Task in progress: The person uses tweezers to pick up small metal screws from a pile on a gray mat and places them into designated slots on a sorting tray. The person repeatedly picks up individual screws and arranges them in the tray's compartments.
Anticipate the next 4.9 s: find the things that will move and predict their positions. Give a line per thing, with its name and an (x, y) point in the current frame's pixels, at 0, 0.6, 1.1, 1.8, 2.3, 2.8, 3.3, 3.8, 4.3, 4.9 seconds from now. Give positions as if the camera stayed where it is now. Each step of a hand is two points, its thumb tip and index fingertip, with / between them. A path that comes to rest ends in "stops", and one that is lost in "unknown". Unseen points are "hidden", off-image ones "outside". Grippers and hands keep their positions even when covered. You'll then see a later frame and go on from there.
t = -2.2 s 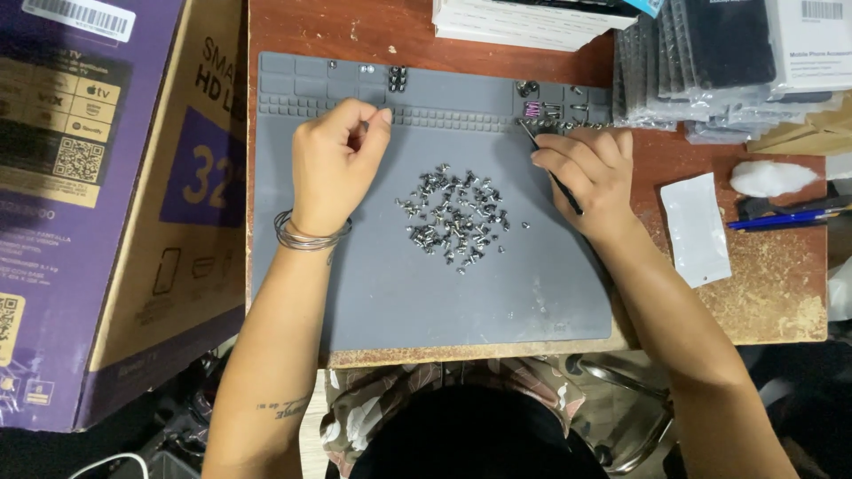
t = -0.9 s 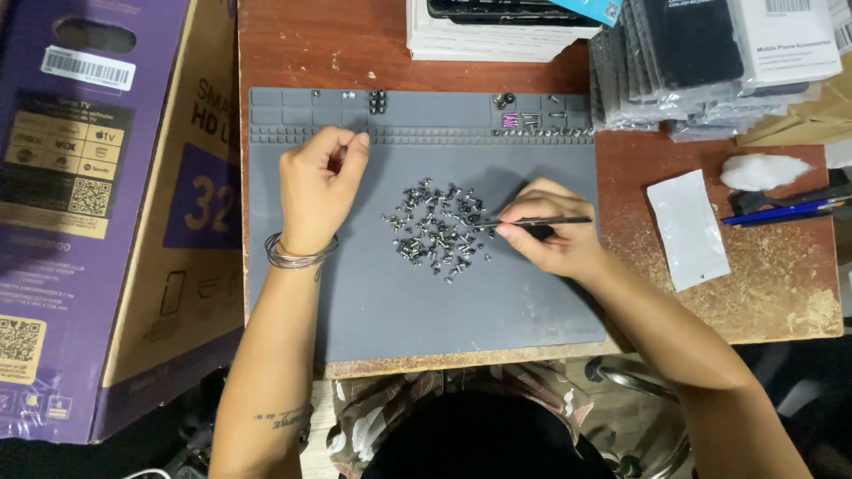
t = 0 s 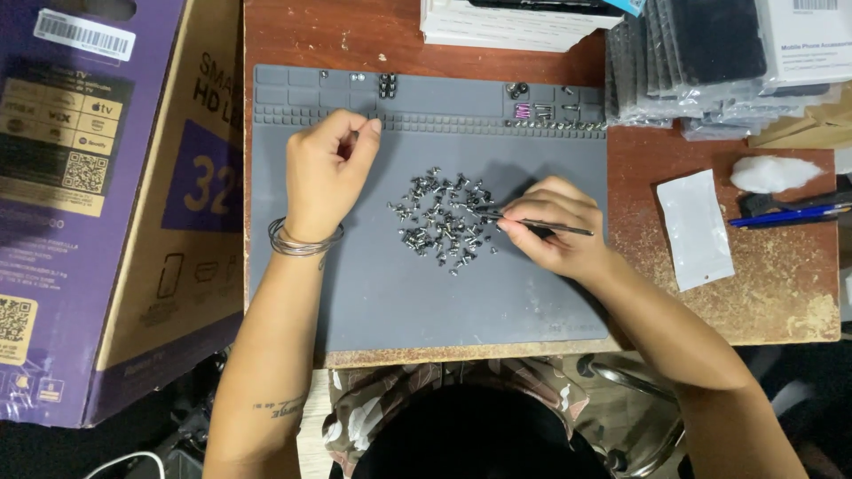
black metal tweezers: (535, 222) (565, 182) (572, 137) (564, 135) (561, 135) (543, 179) (524, 190) (520, 190) (555, 155) (555, 130)
small silver screw: (474, 210) (492, 159) (501, 123) stops
small silver screw: hidden hidden hidden hidden hidden hidden hidden (465, 188) (484, 142) (490, 121)
right hand: (499, 216)/(502, 217) (530, 171)/(537, 168) (539, 127)/(551, 127) (534, 126)/(540, 131) (532, 127)/(539, 129) (501, 181)/(509, 173) (481, 194)/(485, 185) (478, 195)/(484, 188) (522, 153)/(531, 149) (527, 128)/(534, 127)

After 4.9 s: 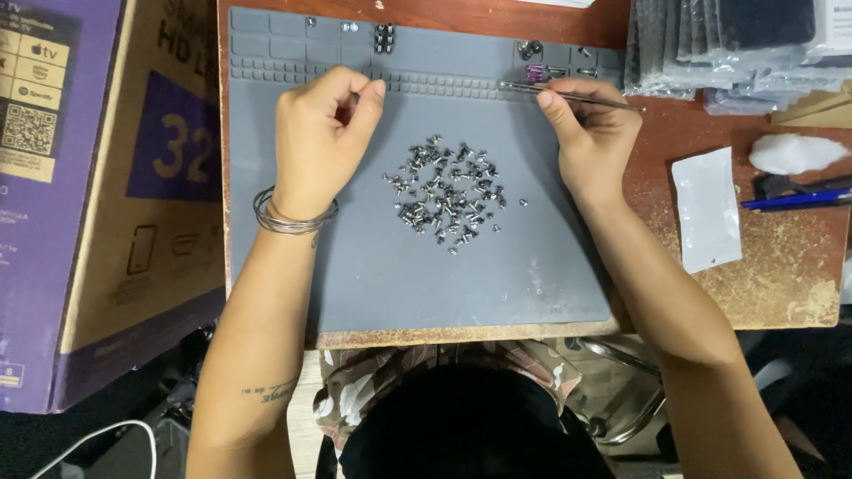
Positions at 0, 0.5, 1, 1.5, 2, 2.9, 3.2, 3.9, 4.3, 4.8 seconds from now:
black metal tweezers: (574, 96) (576, 96) (576, 96) (577, 97) (576, 96) (548, 167) (545, 167) (551, 197) (554, 218) (548, 222)
right hand: (543, 93)/(550, 92) (546, 92)/(555, 92) (545, 93)/(554, 90) (547, 93)/(552, 94) (547, 94)/(555, 91) (502, 173)/(509, 168) (499, 179)/(506, 171) (507, 207)/(513, 203) (507, 214)/(509, 216) (503, 215)/(505, 219)

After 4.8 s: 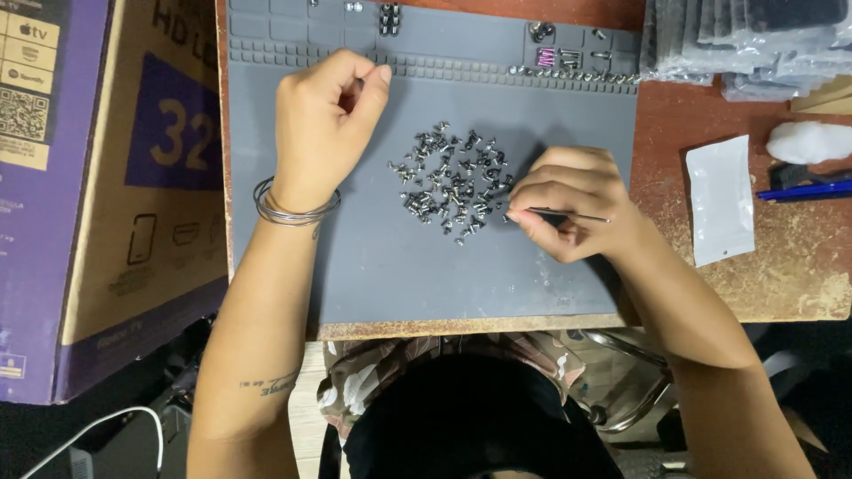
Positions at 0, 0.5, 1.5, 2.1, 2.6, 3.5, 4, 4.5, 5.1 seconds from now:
black metal tweezers: (559, 213) (572, 199) (573, 90) (557, 74) (553, 77) (538, 128) (532, 125) (533, 127) (587, 140)
right hand: (512, 205)/(514, 210) (522, 185)/(522, 188) (536, 86)/(544, 81) (522, 75)/(530, 68) (519, 74)/(527, 71) (546, 105)/(519, 114) (541, 109)/(515, 117) (538, 105)/(516, 116) (553, 146)/(560, 136)

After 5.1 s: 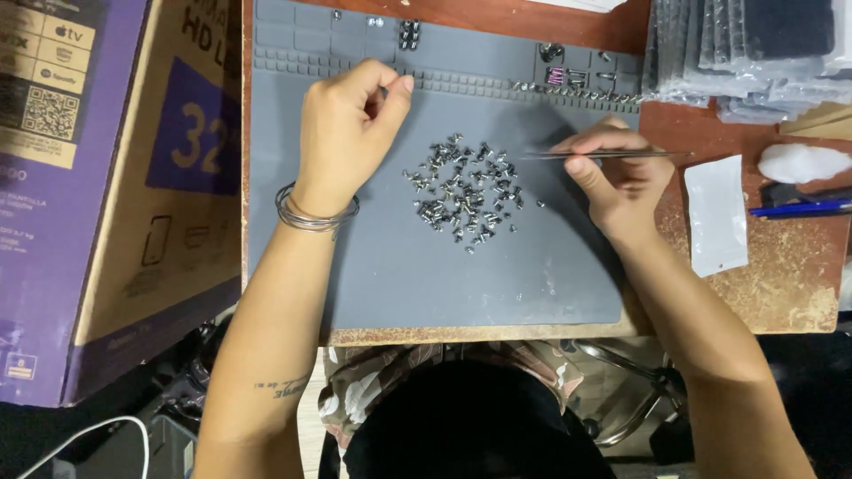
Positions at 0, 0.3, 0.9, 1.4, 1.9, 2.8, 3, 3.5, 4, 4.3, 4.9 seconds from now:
black metal tweezers: (599, 154) (597, 168) (605, 181) (609, 180) (613, 172) (585, 207) (582, 206) (576, 207) (577, 207) (569, 218) (578, 206)
right hand: (566, 159)/(574, 150) (558, 174)/(563, 169) (559, 180)/(568, 182) (565, 178)/(574, 180) (571, 171)/(580, 172) (538, 214)/(544, 209) (534, 214)/(541, 208) (531, 215)/(537, 208) (532, 219)/(536, 209) (524, 231)/(528, 219) (532, 218)/(537, 210)

